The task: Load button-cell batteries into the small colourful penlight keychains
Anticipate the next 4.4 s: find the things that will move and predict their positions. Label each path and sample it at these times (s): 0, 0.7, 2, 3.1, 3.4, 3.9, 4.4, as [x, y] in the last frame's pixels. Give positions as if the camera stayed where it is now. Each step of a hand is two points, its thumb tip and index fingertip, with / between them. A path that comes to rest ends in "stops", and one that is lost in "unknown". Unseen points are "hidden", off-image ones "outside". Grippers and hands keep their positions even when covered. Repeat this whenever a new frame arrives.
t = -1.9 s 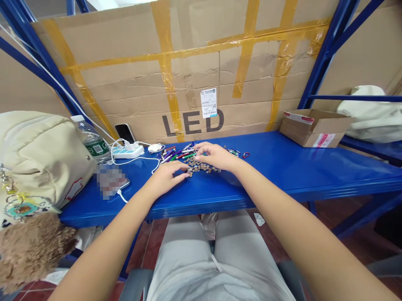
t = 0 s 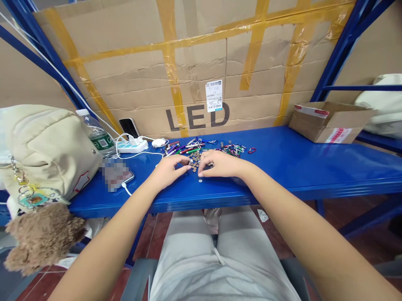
button-cell battery: hidden hidden hidden [223, 166] [220, 164] [204, 159] [198, 161]
button-cell battery: [200, 181] [197, 174] [211, 166] [211, 166] [211, 166] hidden hidden
right hand: [199, 176]/[199, 176] [197, 175]/[198, 175] [214, 166]/[212, 166] [212, 151]/[210, 148] [221, 164]/[220, 161] [204, 159]/[204, 159] [199, 161]/[200, 163]

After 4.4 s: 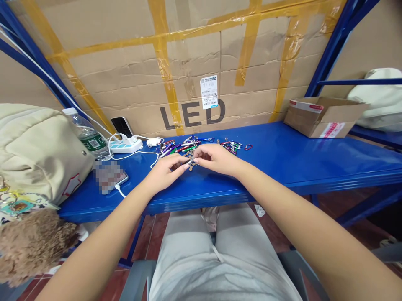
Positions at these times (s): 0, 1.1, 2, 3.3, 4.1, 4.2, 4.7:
silver penlight body: [189, 162] [191, 161] [199, 153] [187, 144] [187, 147] stops
left hand: [189, 166]/[191, 164] [188, 166]/[192, 163] [197, 157]/[203, 158] [192, 147]/[192, 144] [188, 148]/[191, 146] [190, 149]/[191, 147] [191, 151]/[192, 147]
right hand: [195, 160]/[196, 161] [192, 162]/[199, 165] [197, 151]/[204, 156] [191, 139]/[194, 143] [191, 145]/[196, 147] [190, 144]/[195, 147] [192, 147]/[195, 148]

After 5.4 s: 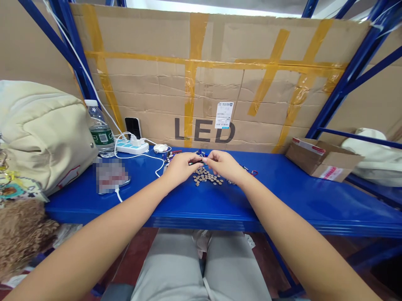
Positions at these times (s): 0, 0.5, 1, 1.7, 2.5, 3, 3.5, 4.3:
left hand: [202, 165]/[203, 163] [204, 169]/[205, 166] [200, 166]/[203, 164] [203, 168]/[202, 159] [206, 170]/[202, 164] [202, 165]/[199, 162] [200, 161]/[200, 153] [199, 158]/[196, 155]
right hand: [203, 159]/[208, 163] [206, 164]/[205, 168] [203, 162]/[207, 167] [206, 160]/[207, 164] [207, 163]/[203, 167] [206, 161]/[207, 166] [217, 149]/[212, 149] [232, 168]/[235, 168]

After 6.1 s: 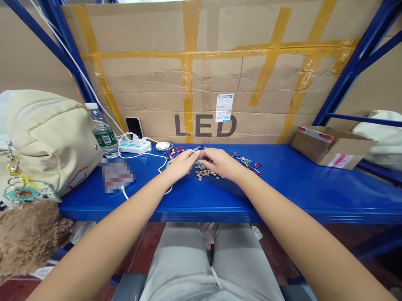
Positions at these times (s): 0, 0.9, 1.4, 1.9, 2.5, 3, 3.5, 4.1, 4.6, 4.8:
silver penlight body: [197, 153] [198, 155] [198, 154] [199, 156] [196, 155] [191, 155] [194, 156] [189, 158] [192, 164] [194, 160]
left hand: [199, 152]/[198, 160] [203, 154]/[201, 161] [199, 154]/[201, 157] [207, 160]/[200, 155] [200, 156]/[198, 155] [195, 155]/[196, 154] [198, 158]/[200, 153] [190, 161]/[194, 162] [199, 168]/[196, 169] [200, 163]/[199, 164]
right hand: [202, 161]/[201, 161] [202, 163]/[202, 161] [204, 161]/[204, 161] [207, 154]/[208, 163] [209, 151]/[213, 160] [214, 149]/[215, 157] [211, 150]/[212, 157] stops

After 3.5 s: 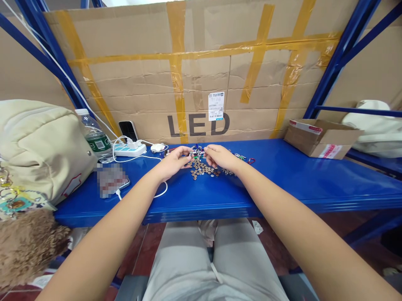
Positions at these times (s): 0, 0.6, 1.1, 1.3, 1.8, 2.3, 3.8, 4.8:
silver penlight body: [187, 156] [183, 158] [186, 164] [188, 160] [190, 157] [192, 158] [192, 159] [191, 153]
penlight cap with blue carabiner: [205, 155] [205, 154] [204, 155] [204, 156] [204, 157] [206, 158] [205, 182] [205, 182]
left hand: [191, 157]/[193, 152] [184, 161]/[188, 162] [193, 167]/[191, 168] [195, 163]/[193, 164] [197, 162]/[194, 162] [199, 163]/[198, 162] [199, 164]/[194, 164] [194, 154]/[193, 161]
right hand: [204, 149]/[205, 156] [204, 148]/[205, 156] [203, 150]/[205, 157] [203, 150]/[205, 155] [204, 154]/[205, 151] [202, 152]/[207, 154] [199, 157]/[195, 150] [202, 150]/[201, 148]

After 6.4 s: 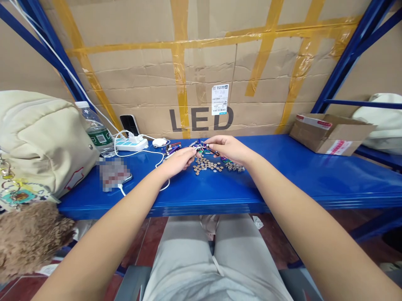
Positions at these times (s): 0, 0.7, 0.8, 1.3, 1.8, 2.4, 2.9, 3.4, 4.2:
silver penlight body: [196, 150] [197, 157] [198, 157] [200, 158] [201, 152] [202, 150] [202, 157] [194, 148] [196, 152]
penlight cap with blue carabiner: [205, 146] [205, 155] [205, 155] [205, 157] [211, 153] [213, 151] [212, 157] [198, 149] [202, 150]
left hand: [197, 149]/[200, 157] [202, 158]/[202, 163] [202, 158]/[202, 163] [200, 162]/[201, 160] [201, 156]/[205, 151] [203, 154]/[207, 148] [206, 160]/[208, 155] [198, 147]/[198, 147] [200, 156]/[199, 156]
right hand: [208, 147]/[204, 144] [207, 157]/[204, 153] [207, 157]/[204, 153] [207, 161]/[206, 154] [205, 152]/[209, 150] [208, 149]/[208, 149] [209, 156]/[206, 153] [198, 156]/[200, 153] [203, 152]/[206, 157]

